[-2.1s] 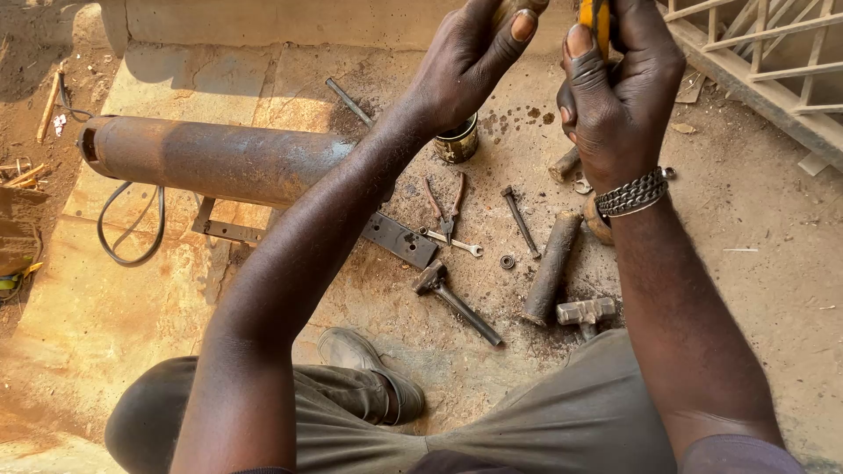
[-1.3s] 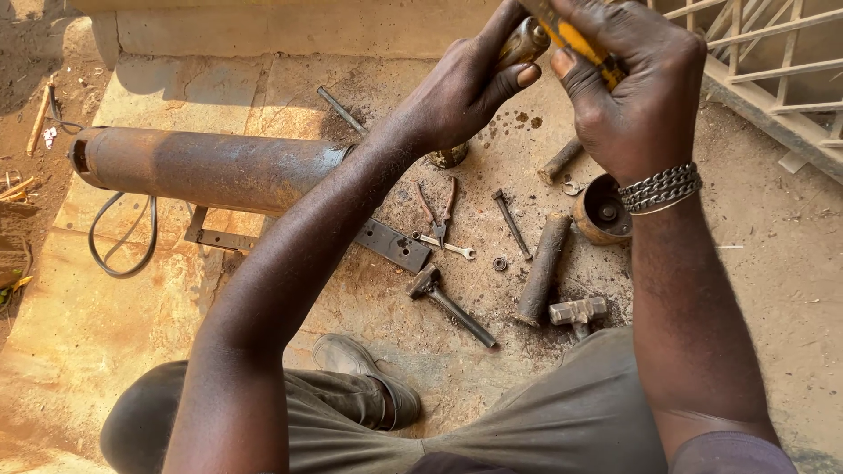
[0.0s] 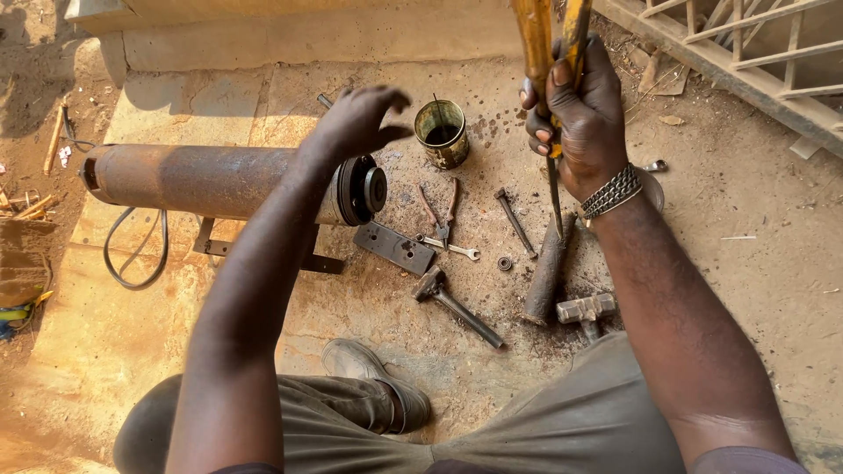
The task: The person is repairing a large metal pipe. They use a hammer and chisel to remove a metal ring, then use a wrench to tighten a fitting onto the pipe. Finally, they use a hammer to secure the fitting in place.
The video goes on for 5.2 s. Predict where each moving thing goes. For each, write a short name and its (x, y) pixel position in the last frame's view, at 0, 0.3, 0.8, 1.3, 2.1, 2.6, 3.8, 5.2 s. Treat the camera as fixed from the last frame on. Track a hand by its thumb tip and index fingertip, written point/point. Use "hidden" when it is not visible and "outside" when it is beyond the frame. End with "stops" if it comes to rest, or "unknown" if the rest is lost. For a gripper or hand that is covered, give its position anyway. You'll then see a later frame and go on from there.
long screwdriver with amber handle: (544, 99) (550, 98) (515, 102) (503, 99) (480, 107) (474, 117) (431, 66) (451, 101)
yellow flat chisel: (573, 53) (579, 57) (537, 70) (534, 70) (506, 79) (500, 89) (581, 37) (526, 51)
left hand: (416, 132)/(413, 106) (379, 222)/(385, 172) (377, 181)/(408, 146) (377, 200)/(385, 156) (377, 193)/(383, 166) (374, 198)/(390, 162) (467, 54)/outside (503, 101)/(500, 84)
right hand: (555, 59)/(545, 60) (559, 66)/(556, 68) (511, 80)/(512, 84) (501, 86)/(503, 89) (479, 93)/(484, 99) (476, 107)/(481, 113) (600, 8)/outside (535, 76)/(528, 20)

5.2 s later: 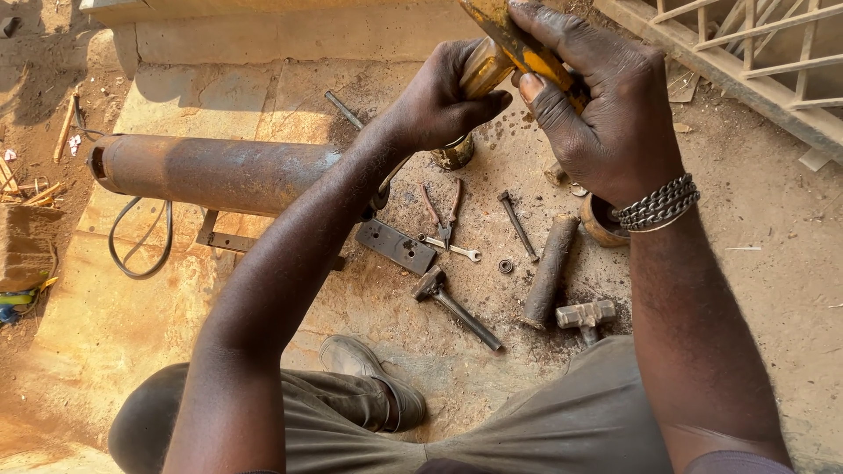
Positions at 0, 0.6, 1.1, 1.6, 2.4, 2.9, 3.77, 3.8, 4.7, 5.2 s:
long screwdriver with amber handle: (454, 100) (459, 105) (455, 108) (453, 107) (505, 235) (514, 228) stops
yellow flat chisel: (527, 50) (534, 54) (514, 63) (495, 113) (509, 241) (517, 247) stops
left hand: (507, 102)/(505, 85) (507, 112)/(520, 92) (501, 117)/(507, 99) (450, 44)/(438, 11) (371, 190)/(358, 137) (353, 174)/(346, 147) (326, 171)/(326, 155) (326, 172)/(326, 155) (329, 169)/(329, 155) (334, 170)/(339, 155)
right hand: (539, 78)/(533, 21) (543, 74)/(536, 23) (527, 79)/(527, 22) (499, 110)/(479, 111) (521, 257)/(519, 225) (392, 223)/(397, 166) (400, 215)/(390, 204) (400, 212)/(391, 205) (397, 227)/(402, 186) (399, 214)/(400, 181)

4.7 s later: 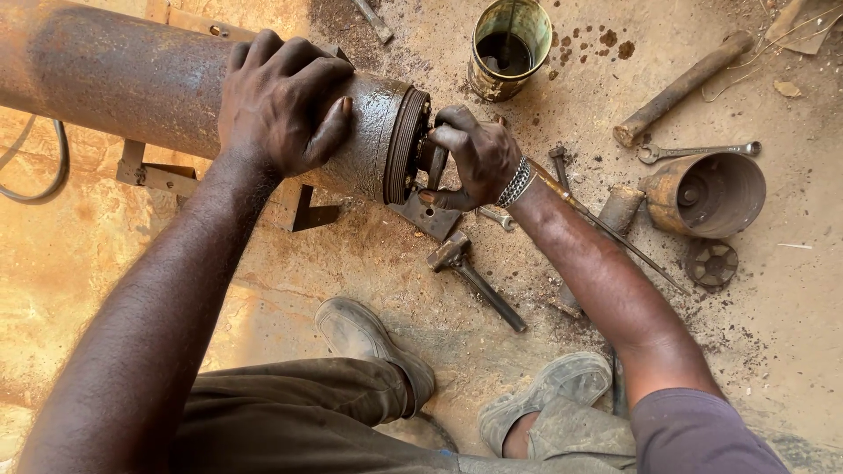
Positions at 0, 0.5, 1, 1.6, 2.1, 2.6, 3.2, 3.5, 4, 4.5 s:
rusty cup-shaped end cap: (709, 195) (709, 195) (709, 195) (709, 195) (709, 195) (709, 195) (709, 190) (709, 190) (708, 118) (598, 76)
left hand: (341, 100)/(338, 75) (344, 100)/(351, 73) (354, 98)/(359, 66) (358, 96)/(361, 65) (353, 92)/(359, 71) (346, 91)/(351, 68) (312, 90)/(316, 90) (313, 96)/(319, 83) (308, 99)/(310, 87) (287, 109)/(297, 90)
right hand: (427, 190)/(439, 132) (440, 180)/(440, 126) (459, 145)/(460, 101) (470, 132)/(469, 92) (486, 128)/(461, 138) (450, 101)/(456, 95) (646, 188)/(686, 182) (671, 185)/(671, 197) (725, 153)/(715, 115) (628, 112)/(606, 89)

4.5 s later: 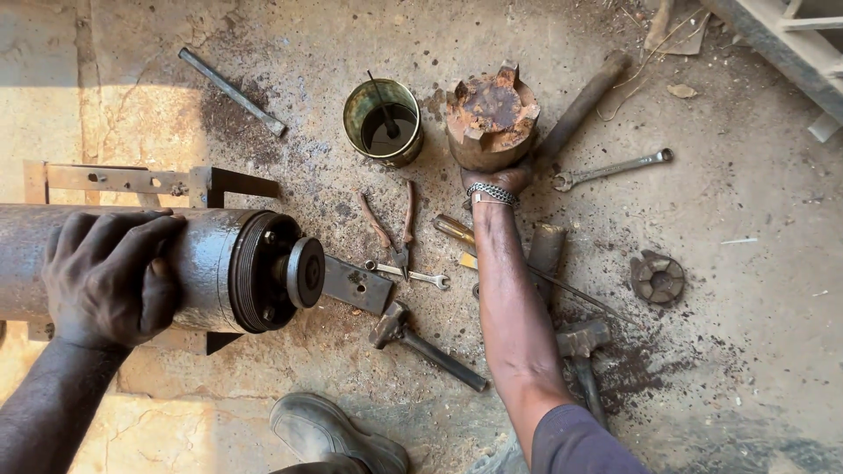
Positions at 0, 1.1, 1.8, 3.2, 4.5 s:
rusty cup-shaped end cap: (493, 121) (450, 196) stops
segmented metal bearing ring: (656, 278) (656, 278) (674, 266) (405, 298) (450, 201)
left hand: (158, 249)/(170, 224) (175, 238)/(178, 220) (213, 242)/(222, 223) (187, 232)/(200, 211) (200, 234)/(207, 217)
right hand: (539, 142)/(516, 122) (448, 232)/(449, 230) (644, 249)/(685, 230) (396, 319)/(420, 260) (499, 175)/(501, 165)

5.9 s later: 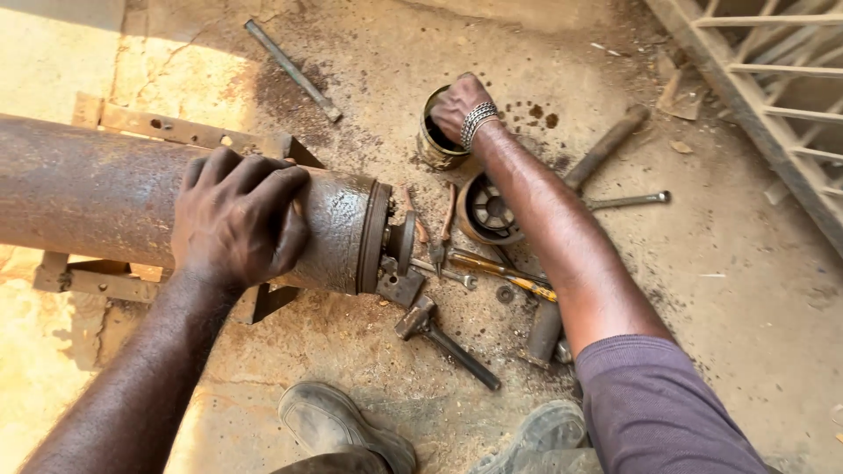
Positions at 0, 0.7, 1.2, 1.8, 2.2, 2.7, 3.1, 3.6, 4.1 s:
small oil brush: (445, 116) (480, 129) (496, 139) (523, 153) (510, 196) (520, 210) (523, 205) (526, 188) (520, 175)
left hand: (294, 209)/(297, 174) (287, 231)/(293, 184) (311, 200)/(309, 167) (312, 198)/(311, 167) (305, 188)/(306, 164) (302, 186)/(303, 163) (301, 187)/(301, 164) (303, 187)/(301, 166) (307, 182)/(304, 165)
right hand: (447, 100)/(461, 113) (493, 136)/(497, 132) (514, 149)/(516, 141) (544, 169)/(546, 169) (529, 200)/(527, 194) (541, 209)/(540, 211) (541, 199)/(554, 204) (556, 176)/(551, 188) (542, 172)/(545, 189)

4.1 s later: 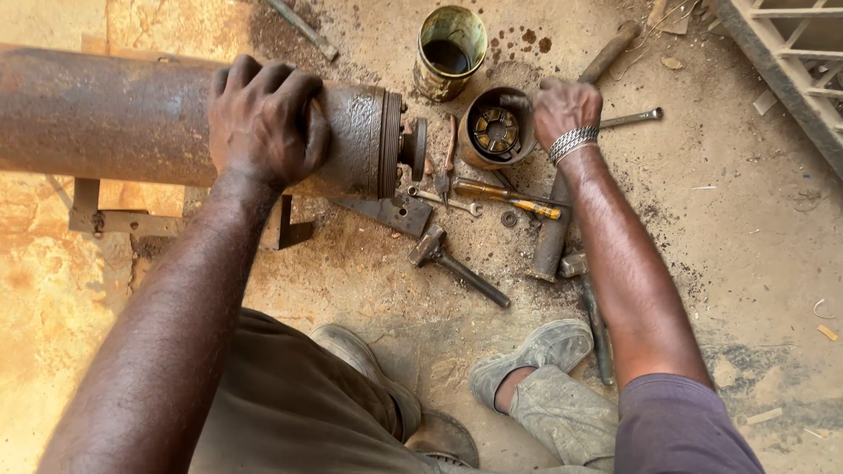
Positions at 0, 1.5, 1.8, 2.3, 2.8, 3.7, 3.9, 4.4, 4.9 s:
small oil brush: (516, 101) (531, 110) (483, 133) (518, 147) (515, 151) (454, 61) (461, 62) (477, 67) (492, 74)
left hand: (316, 108)/(312, 91) (309, 110)/(306, 92) (307, 110)/(303, 95) (305, 109)/(301, 96) (308, 112)/(304, 95) (301, 116)/(300, 97) (308, 130)/(306, 98) (317, 110)/(311, 89) (317, 103)/(310, 84)
right hand: (537, 96)/(541, 113) (545, 119)/(550, 112) (499, 141)/(500, 133) (556, 124)/(575, 131) (541, 128)/(547, 139) (478, 57)/(485, 53) (471, 63)/(474, 57) (506, 83)/(504, 75) (510, 82)/(512, 76)

